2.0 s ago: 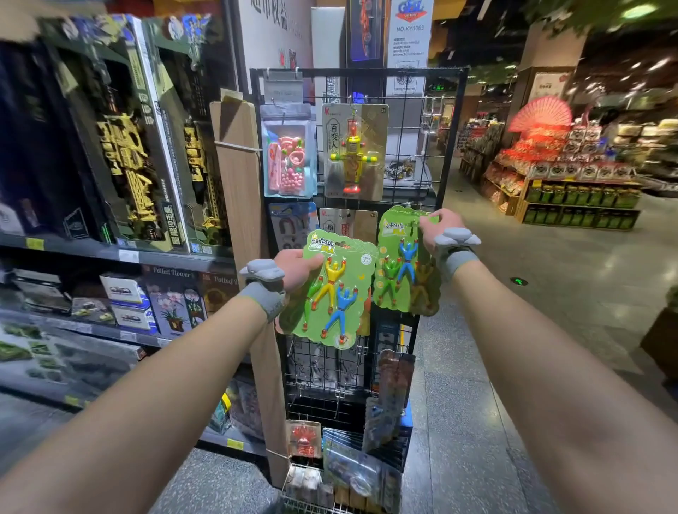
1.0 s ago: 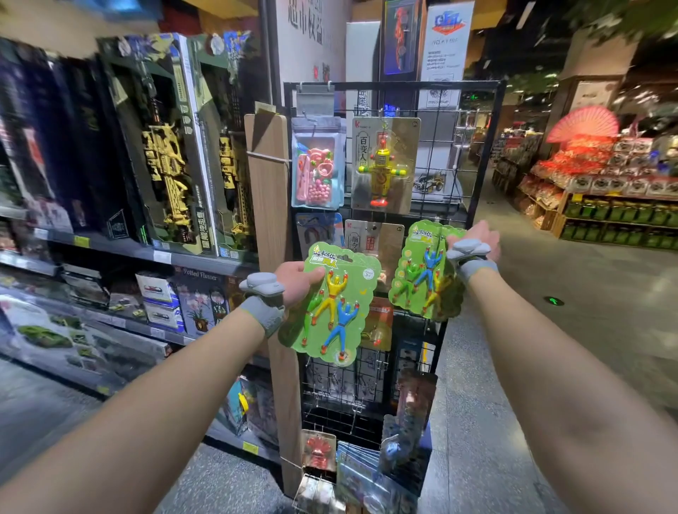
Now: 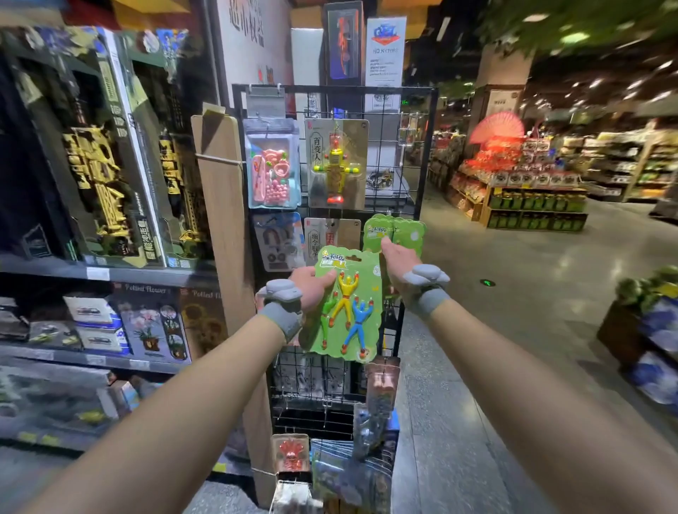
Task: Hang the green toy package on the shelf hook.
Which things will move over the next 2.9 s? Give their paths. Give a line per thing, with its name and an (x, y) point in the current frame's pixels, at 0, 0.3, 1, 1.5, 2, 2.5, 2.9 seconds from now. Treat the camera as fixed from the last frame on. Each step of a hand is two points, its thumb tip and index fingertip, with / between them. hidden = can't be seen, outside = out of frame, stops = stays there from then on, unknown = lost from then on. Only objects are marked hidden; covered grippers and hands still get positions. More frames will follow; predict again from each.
green climbing-figure toy package: (343, 303) (360, 304) (388, 266) (387, 266) (390, 262) stops
left hand: (337, 269)/(321, 279) (356, 269)/(340, 279) (328, 267)/(313, 291) (318, 292)/(304, 312) (307, 312)/(294, 328) (307, 341)/(290, 360) (289, 422)/(272, 441)
right hand: (382, 237)/(379, 261) (369, 261)/(380, 259) (404, 226)/(409, 223) (407, 228)/(407, 228) (407, 228)/(416, 229) (417, 251)/(432, 244) (375, 352)/(378, 366)

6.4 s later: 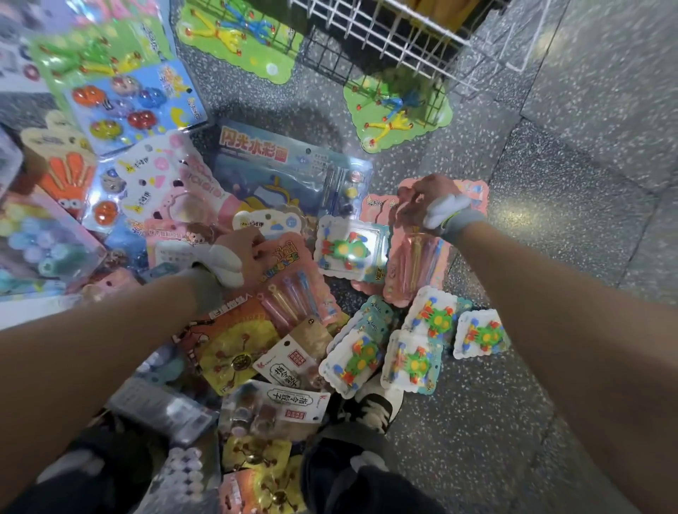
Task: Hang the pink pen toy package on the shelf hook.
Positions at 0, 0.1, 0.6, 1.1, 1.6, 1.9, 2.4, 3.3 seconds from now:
pink pen toy package: (416, 258) (416, 252) (411, 261) (421, 274) (378, 435) hidden hidden hidden
pink pen toy package: (290, 286) (290, 284) (267, 281) (226, 277) outside hidden hidden hidden
right hand: (404, 211)/(408, 196) (390, 212)/(397, 202) (378, 228)/(383, 213) (396, 233)/(398, 212) (386, 182)/(367, 111) unknown

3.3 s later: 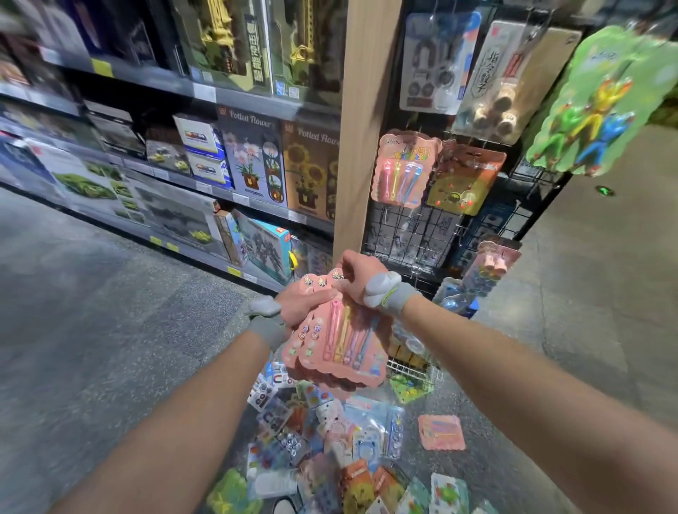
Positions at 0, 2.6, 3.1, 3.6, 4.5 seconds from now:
pink pen toy package: (350, 334) (350, 208) (360, 198) (369, 188) (382, 172)
pink pen toy package: hidden (350, 262) (356, 253) (341, 237) (324, 233)
left hand: (339, 293)/(334, 290) (337, 212)/(336, 229) (347, 202)/(346, 222) (328, 204)/(323, 218) (312, 197)/(301, 207)
right hand: (335, 279)/(345, 270) (385, 225)/(389, 221) (398, 212)/(404, 216) (419, 186)/(423, 192) (421, 171)/(424, 169)

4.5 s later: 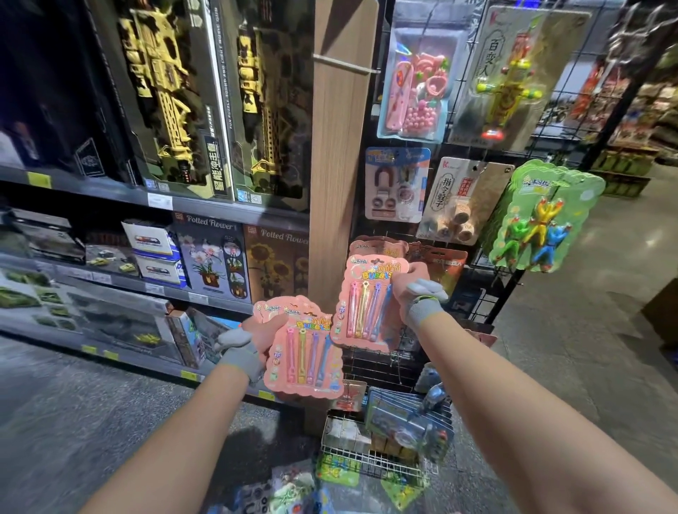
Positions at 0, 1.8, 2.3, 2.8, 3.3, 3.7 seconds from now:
pink pen toy package: (370, 303) (373, 280) stops
pink pen toy package: (304, 350) (312, 349) (317, 362) (325, 360) (350, 347) (369, 322)
pink pen toy package: hidden hidden hidden (274, 345) (284, 361) (294, 349)
left hand: (288, 314)/(275, 322) (293, 309)/(279, 313) (295, 306)/(287, 325) (285, 312)/(280, 333) (277, 320)/(275, 327) (275, 311)/(281, 318)
right hand: (396, 278)/(398, 275) (368, 299)/(376, 300) (312, 328)/(351, 326) (323, 326)/(357, 330) (352, 315)/(383, 310) (378, 293)/(409, 292)

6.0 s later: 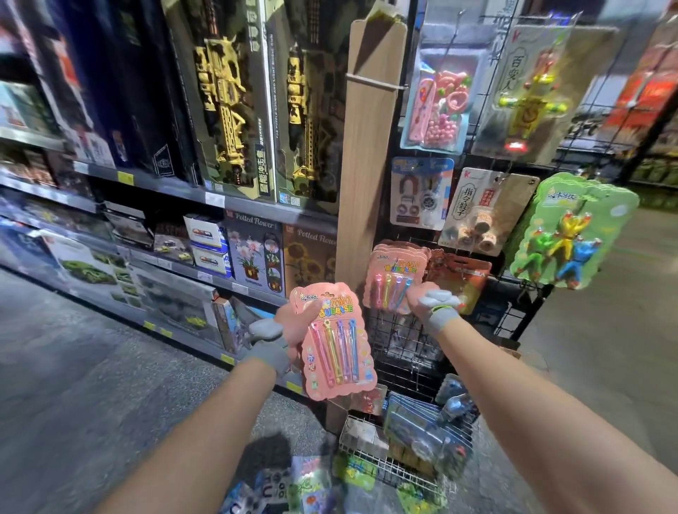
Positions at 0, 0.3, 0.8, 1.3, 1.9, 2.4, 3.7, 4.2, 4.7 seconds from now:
pink pen toy package: (335, 342) (364, 362) (388, 382) (401, 369) (398, 330) (391, 305) hidden hidden (405, 283)
pink pen toy package: hidden hidden (336, 345) (333, 356) (323, 345) (311, 333) (309, 325) (317, 329) (338, 344)
left hand: (320, 304)/(315, 312) (352, 311)/(346, 320) (374, 321)/(359, 335) (364, 326)/(351, 331) (325, 321)/(321, 320) (311, 307)/(305, 312) (309, 298)/(304, 300) (321, 300)/(316, 302) (347, 314)/(338, 325)
right hand: (406, 291)/(410, 293) (376, 307)/(389, 331) (379, 347)/(398, 342) (392, 337)/(408, 333) (406, 306)/(423, 298) (402, 288)/(421, 284) unknown

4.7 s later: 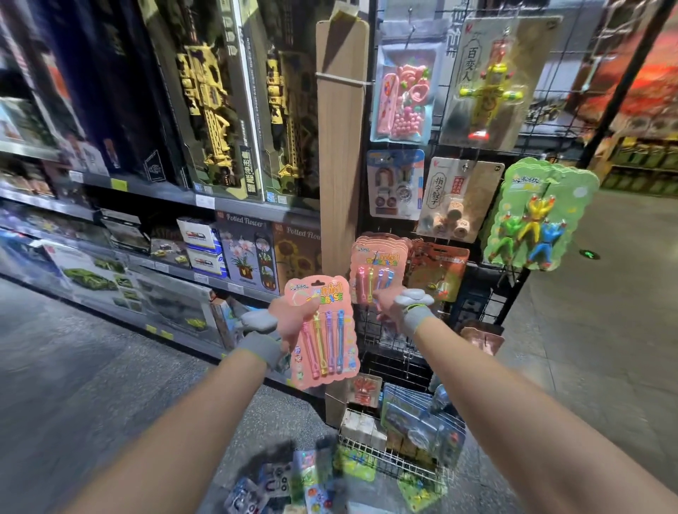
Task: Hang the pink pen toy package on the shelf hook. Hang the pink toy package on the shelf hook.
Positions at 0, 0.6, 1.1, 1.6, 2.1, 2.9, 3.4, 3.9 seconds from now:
pink pen toy package: (321, 332) (338, 334) (357, 320) (375, 294) (383, 288) (378, 276) (379, 281) hidden
left hand: (325, 301)/(318, 313) (339, 305)/(331, 315) (323, 302)/(319, 314) (305, 298)/(306, 313) (307, 311)/(308, 324) (294, 361)/(296, 372) (295, 461)/(296, 471) outside
right hand: (372, 297)/(378, 301) (345, 319)/(361, 319) (365, 304)/(377, 300) (379, 276)/(395, 283) (383, 275)/(395, 282) (389, 285)/(401, 291) (387, 410)/(390, 414) outside

